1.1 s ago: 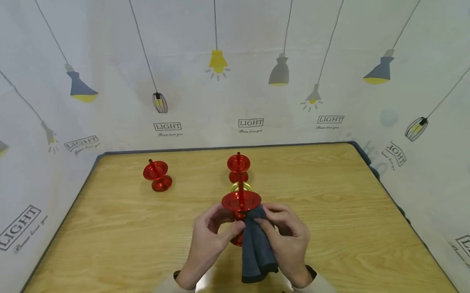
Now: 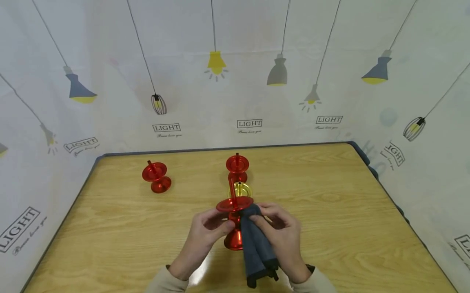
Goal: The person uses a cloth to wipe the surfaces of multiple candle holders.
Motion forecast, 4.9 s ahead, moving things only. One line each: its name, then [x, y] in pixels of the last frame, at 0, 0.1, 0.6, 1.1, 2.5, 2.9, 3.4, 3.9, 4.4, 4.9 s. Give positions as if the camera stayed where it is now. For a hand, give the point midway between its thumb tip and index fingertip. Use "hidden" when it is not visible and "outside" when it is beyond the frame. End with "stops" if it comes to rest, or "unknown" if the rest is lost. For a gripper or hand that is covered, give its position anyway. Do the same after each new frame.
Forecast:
red metal candle holder: [235, 216] [234, 218] [235, 216] [236, 214] [232, 224] [234, 220] [223, 232] [200, 184] [206, 174] [207, 173]
dark blue-gray cloth: [256, 244] [257, 246] [251, 246] [253, 243] [256, 252] [250, 250] [245, 258] [281, 257] [285, 257] [279, 253]
left hand: [238, 209] [237, 209] [238, 212] [236, 209] [235, 215] [239, 215] [227, 222] [203, 182] [207, 173] [208, 173]
right hand: [252, 210] [252, 210] [251, 213] [252, 211] [251, 216] [251, 217] [248, 221] [286, 227] [289, 231] [283, 230]

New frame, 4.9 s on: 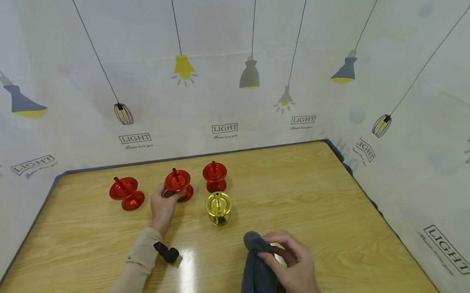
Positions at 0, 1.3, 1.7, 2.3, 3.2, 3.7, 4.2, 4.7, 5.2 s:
red metal candle holder: [128, 194] [127, 194] [119, 200] [206, 244] [208, 261] [211, 247] [210, 250] [215, 241] [209, 249]
dark blue-gray cloth: [258, 265] [250, 270] [244, 271] [242, 257] [234, 276] [233, 264] [235, 268] [235, 259] [233, 269]
left hand: [184, 182] [130, 193] [130, 195] [211, 239] [216, 257] [217, 243] [217, 245] [219, 237] [217, 245]
right hand: [262, 241] [253, 248] [244, 245] [253, 218] [236, 242] [238, 230] [239, 233] [243, 224] [239, 233]

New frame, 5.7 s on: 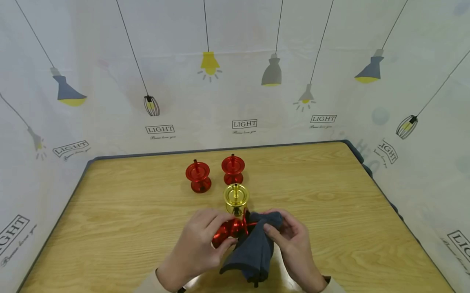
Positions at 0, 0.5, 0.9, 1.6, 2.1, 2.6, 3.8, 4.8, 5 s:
red metal candle holder: [236, 227] [231, 235] [234, 227] [231, 236] [231, 226] [230, 231] [230, 232] [228, 237] [228, 243]
dark blue-gray cloth: [254, 247] [251, 255] [253, 247] [251, 255] [249, 245] [249, 247] [249, 250] [249, 255] [250, 257]
left hand: [237, 225] [235, 231] [237, 224] [236, 231] [235, 224] [234, 227] [234, 229] [233, 234] [233, 235]
right hand: [262, 216] [258, 223] [261, 215] [258, 221] [259, 214] [257, 217] [256, 219] [256, 223] [256, 226]

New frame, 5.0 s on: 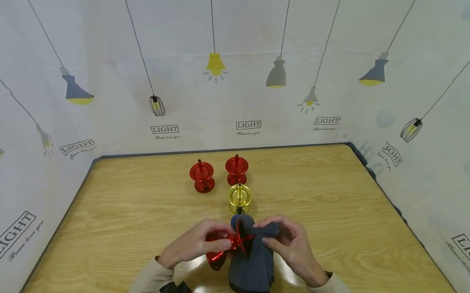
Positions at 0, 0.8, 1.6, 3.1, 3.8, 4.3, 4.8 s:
red metal candle holder: [232, 243] [235, 248] [239, 230] stops
dark blue-gray cloth: [254, 256] [259, 258] [259, 240] [262, 241] [264, 240] [262, 241] [261, 238]
left hand: [237, 235] [239, 241] [241, 224] [247, 228] stops
right hand: [260, 226] [262, 227] [255, 218] [257, 216] stops

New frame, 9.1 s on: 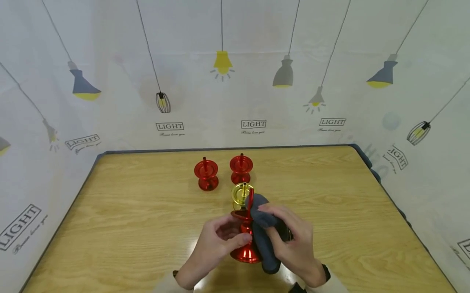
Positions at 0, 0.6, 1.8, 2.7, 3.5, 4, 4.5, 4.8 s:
red metal candle holder: [246, 230] [249, 228] [247, 230] [245, 230] [248, 229] [248, 231] [238, 217] [243, 220]
dark blue-gray cloth: [264, 234] [268, 234] [269, 240] [266, 240] [267, 239] [266, 238] [273, 229] [268, 250]
left hand: [252, 222] [251, 221] [252, 223] [249, 223] [251, 224] [251, 224] [240, 212] [245, 212]
right hand: [262, 212] [264, 210] [265, 211] [263, 209] [265, 209] [264, 212] [279, 205] [269, 218]

